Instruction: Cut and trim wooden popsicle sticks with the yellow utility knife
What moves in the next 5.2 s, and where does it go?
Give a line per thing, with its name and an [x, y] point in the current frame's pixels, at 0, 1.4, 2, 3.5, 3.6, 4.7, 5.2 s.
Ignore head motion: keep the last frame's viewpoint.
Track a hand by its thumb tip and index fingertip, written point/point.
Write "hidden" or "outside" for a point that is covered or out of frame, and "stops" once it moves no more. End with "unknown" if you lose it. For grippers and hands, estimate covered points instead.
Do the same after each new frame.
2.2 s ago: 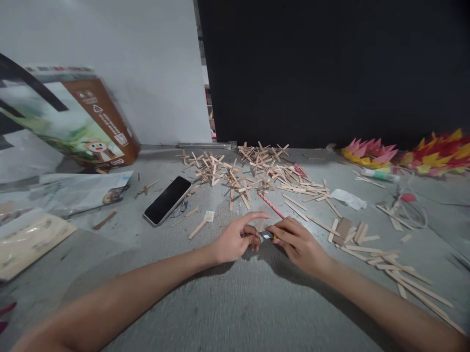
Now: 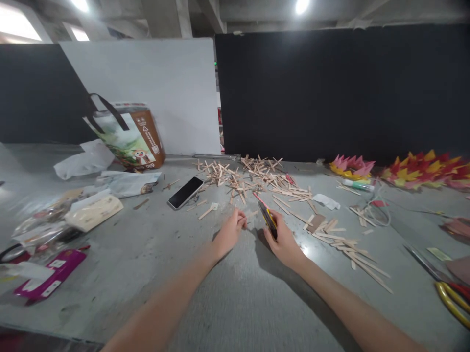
yellow utility knife: [270, 219] [263, 231] [259, 229] [259, 226] [259, 226] [260, 229] [266, 211]
wooden popsicle stick: [250, 215] [249, 219] [249, 220] [251, 217] [250, 217] [251, 218] [244, 205]
right hand: [266, 227]/[267, 211] [266, 237]/[258, 222] [265, 239]/[258, 223] [265, 236]/[259, 218] [264, 235]/[259, 217] [264, 234]/[257, 218] [270, 221]/[266, 210]

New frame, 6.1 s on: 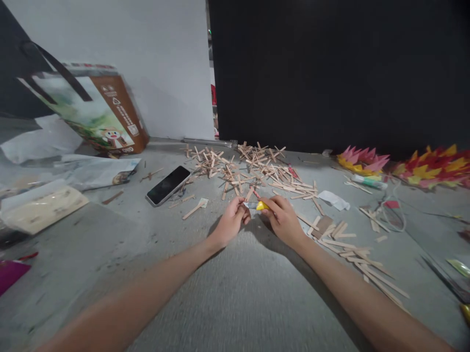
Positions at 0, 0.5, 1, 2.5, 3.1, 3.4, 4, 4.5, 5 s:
yellow utility knife: [261, 206] [265, 205] [265, 206] [266, 205] [265, 207] [265, 204] [267, 205] [272, 224] [263, 225]
wooden popsicle stick: [248, 197] [249, 195] [251, 199] [252, 197] [252, 200] [247, 197] [249, 197] [252, 216] [256, 215]
left hand: [250, 202]/[248, 207] [249, 202]/[247, 210] [250, 204]/[250, 211] [250, 202]/[250, 214] [253, 206]/[253, 216] [248, 201]/[249, 213] [248, 202]/[246, 208] [249, 215]/[250, 219] [250, 216]/[250, 218]
right hand: [264, 210]/[257, 202] [269, 207]/[261, 202] [269, 207]/[261, 203] [270, 207]/[260, 201] [269, 207]/[259, 202] [270, 206]/[260, 200] [269, 208]/[263, 203] [273, 230]/[265, 214] [268, 234]/[259, 218]

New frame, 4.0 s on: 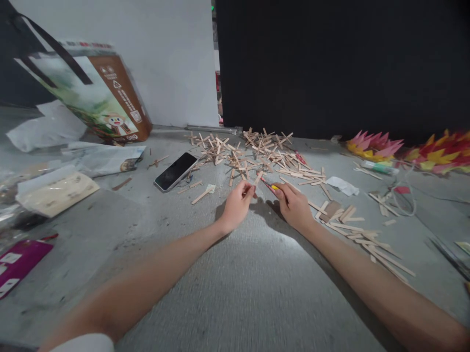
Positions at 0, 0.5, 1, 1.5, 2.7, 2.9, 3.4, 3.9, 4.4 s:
yellow utility knife: [275, 189] [280, 207] [270, 208] stops
wooden popsicle stick: [257, 181] [259, 201] [263, 199] stops
left hand: [256, 186]/[254, 192] [257, 199]/[257, 203] stops
right hand: [277, 191]/[270, 187] [281, 213]/[272, 198] [276, 216]/[266, 201] [276, 217]/[267, 200] [274, 215]/[272, 211] [274, 214]/[276, 215] stops

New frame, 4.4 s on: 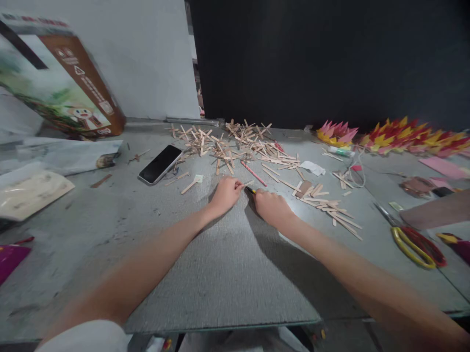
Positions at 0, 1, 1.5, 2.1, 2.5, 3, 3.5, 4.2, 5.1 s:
yellow utility knife: [252, 193] [253, 190] [253, 188] [252, 188] [251, 190] [250, 191] [251, 170] [250, 174] [250, 175]
wooden popsicle stick: [247, 184] [246, 182] [246, 182] [246, 183] [247, 184] [247, 183] [242, 182] [239, 166] [240, 167]
left hand: [243, 186]/[243, 189] [241, 185]/[240, 187] [242, 185]/[241, 187] [242, 185]/[241, 187] [242, 185]/[242, 188] [243, 186]/[243, 189] [234, 186]/[239, 185] [240, 170]/[237, 180] [239, 171]/[239, 181]
right hand: [257, 196]/[260, 199] [254, 192]/[260, 196] [254, 192]/[260, 196] [253, 192]/[259, 196] [254, 194]/[259, 198] [254, 194]/[256, 198] [253, 173]/[250, 171] [256, 176]/[245, 170] [255, 176]/[245, 172]

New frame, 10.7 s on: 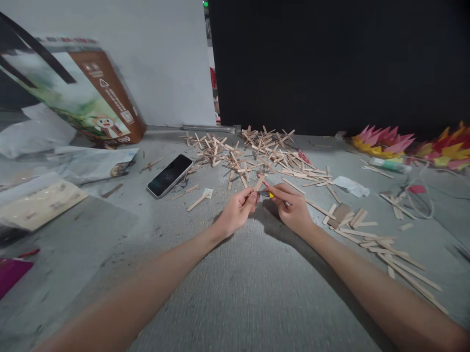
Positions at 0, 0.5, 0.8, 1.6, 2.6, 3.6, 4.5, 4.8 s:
yellow utility knife: [271, 196] [271, 195] [271, 195] [271, 195] [271, 193] [272, 196] [280, 193] [282, 196]
wooden popsicle stick: [258, 186] [259, 185] [260, 185] [260, 186] [259, 184] [261, 186] [261, 185] [267, 194]
left hand: [258, 193]/[256, 205] [258, 191]/[256, 204] [259, 193]/[255, 206] [259, 194]/[258, 206] [257, 191]/[256, 204] [260, 195]/[256, 208] [260, 193]/[259, 205] [267, 199]/[265, 210]
right hand: [274, 196]/[261, 191] [274, 195]/[261, 190] [274, 196]/[261, 190] [274, 196]/[262, 191] [274, 194]/[262, 191] [276, 196]/[262, 192] [277, 196]/[269, 190] [270, 196]/[270, 194]

